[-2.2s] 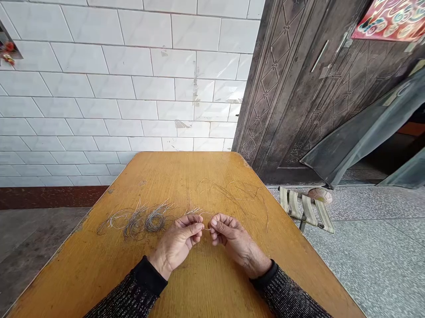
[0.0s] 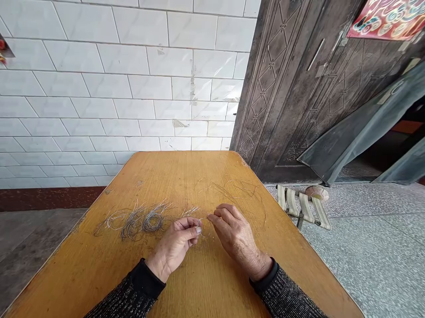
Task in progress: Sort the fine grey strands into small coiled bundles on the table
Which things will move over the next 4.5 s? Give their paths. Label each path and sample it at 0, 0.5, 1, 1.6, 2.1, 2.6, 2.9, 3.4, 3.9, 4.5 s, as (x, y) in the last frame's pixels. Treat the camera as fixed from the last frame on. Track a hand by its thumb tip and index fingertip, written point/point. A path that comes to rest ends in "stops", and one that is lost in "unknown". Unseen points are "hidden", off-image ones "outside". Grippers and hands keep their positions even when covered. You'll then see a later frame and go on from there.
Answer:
left hand: (204, 231)/(200, 226) (205, 232)/(205, 229) (205, 231)/(203, 223) (206, 231)/(203, 222) (206, 230)/(203, 221) (205, 228)/(207, 235) (204, 228)/(203, 230) (202, 224)/(200, 222) stops
right hand: (216, 220)/(207, 220) (212, 222)/(207, 218) (213, 220)/(208, 219) (214, 220)/(209, 219) (215, 220)/(209, 216) (211, 225)/(206, 227) (209, 224)/(207, 218) (208, 222)/(207, 213) (210, 220)/(207, 213) (215, 219)/(208, 210)

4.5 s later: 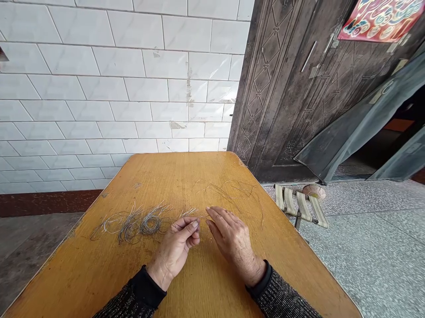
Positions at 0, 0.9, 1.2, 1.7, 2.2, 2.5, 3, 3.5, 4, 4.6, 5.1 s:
right hand: (212, 220)/(206, 211) (210, 215)/(213, 228) (208, 222)/(206, 224) (204, 227)/(200, 230) (205, 224)/(203, 222) (203, 225)/(204, 224) (205, 223)/(205, 230) (209, 222)/(207, 227) (205, 230)/(202, 232) (208, 224)/(206, 235) (208, 227)/(205, 237)

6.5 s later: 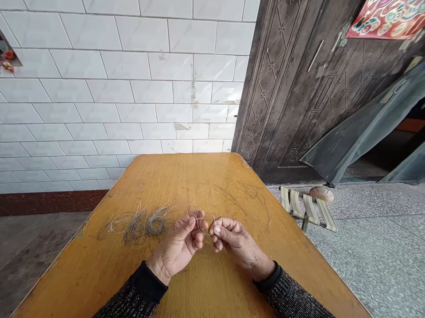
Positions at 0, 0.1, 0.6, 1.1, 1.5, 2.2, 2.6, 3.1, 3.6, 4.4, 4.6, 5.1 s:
fine grey wire strand: (206, 223) (207, 223) (211, 229) (213, 236) (213, 234) (214, 233) (214, 232) (207, 222) stops
left hand: (198, 221)/(203, 216) (201, 225)/(203, 220) (206, 230)/(205, 232) (209, 235)/(206, 237) (210, 236)/(206, 238) (211, 237)/(207, 238) (211, 238)/(207, 238) (201, 224)/(199, 222) (203, 223)/(204, 223) (204, 224)/(203, 224) (205, 225)/(203, 226) (209, 231)/(206, 226)
right hand: (215, 228)/(213, 237) (215, 225)/(214, 235) (224, 213)/(219, 214) (214, 226)/(212, 215) (214, 225)/(214, 213) (214, 223)/(214, 210) (215, 223)/(214, 210) (217, 218)/(215, 217) (216, 218)/(217, 228) (215, 219)/(213, 227) stops

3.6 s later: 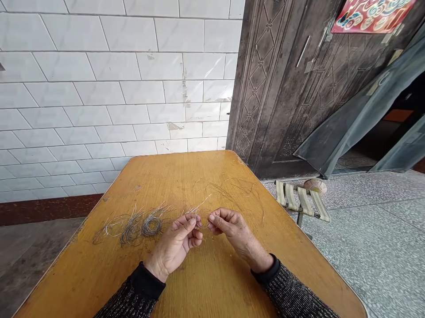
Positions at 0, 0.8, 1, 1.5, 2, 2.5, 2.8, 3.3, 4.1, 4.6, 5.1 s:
left hand: (197, 221)/(198, 221) (199, 223)/(197, 222) (199, 223)/(198, 224) (203, 229)/(200, 224) (204, 229)/(202, 224) (203, 229)/(201, 228) (203, 228)/(202, 230) (201, 225)/(200, 228) (198, 221)/(198, 225) (202, 227)/(201, 229) (202, 227)/(199, 230)
right hand: (210, 216)/(212, 225) (209, 217)/(207, 225) (207, 218)/(207, 226) (208, 218)/(208, 227) (210, 215)/(210, 226) (209, 215)/(209, 227) (210, 215)/(209, 226) (205, 220)/(207, 231) (208, 216)/(206, 220) (211, 219)/(203, 216) (212, 221)/(201, 218)

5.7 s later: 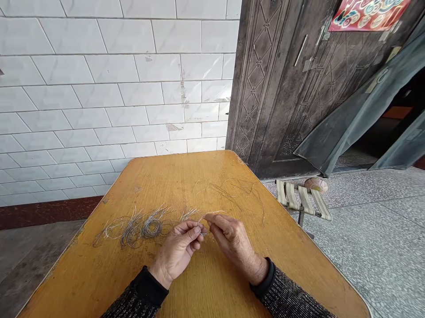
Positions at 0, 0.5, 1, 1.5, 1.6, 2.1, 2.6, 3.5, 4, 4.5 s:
fine grey wire strand: (206, 223) (206, 223) (207, 228) (209, 233) (209, 234) (212, 232) (211, 236) (202, 222) (202, 224) (206, 227)
left hand: (202, 230)/(199, 229) (202, 232)/(202, 230) (208, 234)/(211, 239) (204, 240)/(209, 248) (205, 240)/(208, 250) (200, 241)/(206, 251) (205, 248)/(210, 254) (198, 232)/(197, 228) (194, 221)/(197, 220) (203, 228)/(203, 229)
right hand: (211, 222)/(201, 221) (210, 223)/(201, 221) (207, 221)/(209, 234) (209, 224)/(215, 238) (209, 225)/(215, 239) (209, 220)/(212, 234) (212, 224)/(216, 238) (210, 215)/(213, 228) (208, 219)/(215, 231) (214, 214)/(210, 220)

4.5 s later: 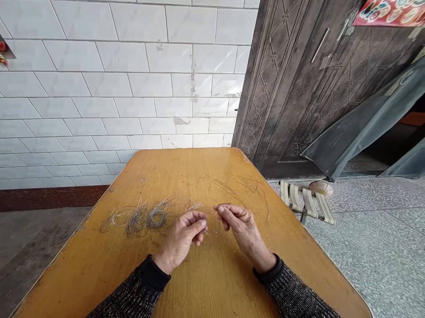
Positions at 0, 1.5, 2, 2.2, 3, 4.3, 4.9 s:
fine grey wire strand: (211, 221) (211, 222) (210, 223) (209, 223) (211, 223) (211, 230) (210, 228)
right hand: (220, 208)/(215, 214) (214, 211)/(213, 216) (213, 217)/(212, 219) (213, 219)/(212, 221) (214, 216)/(211, 216) (214, 219)/(210, 223) (215, 221)/(212, 225)

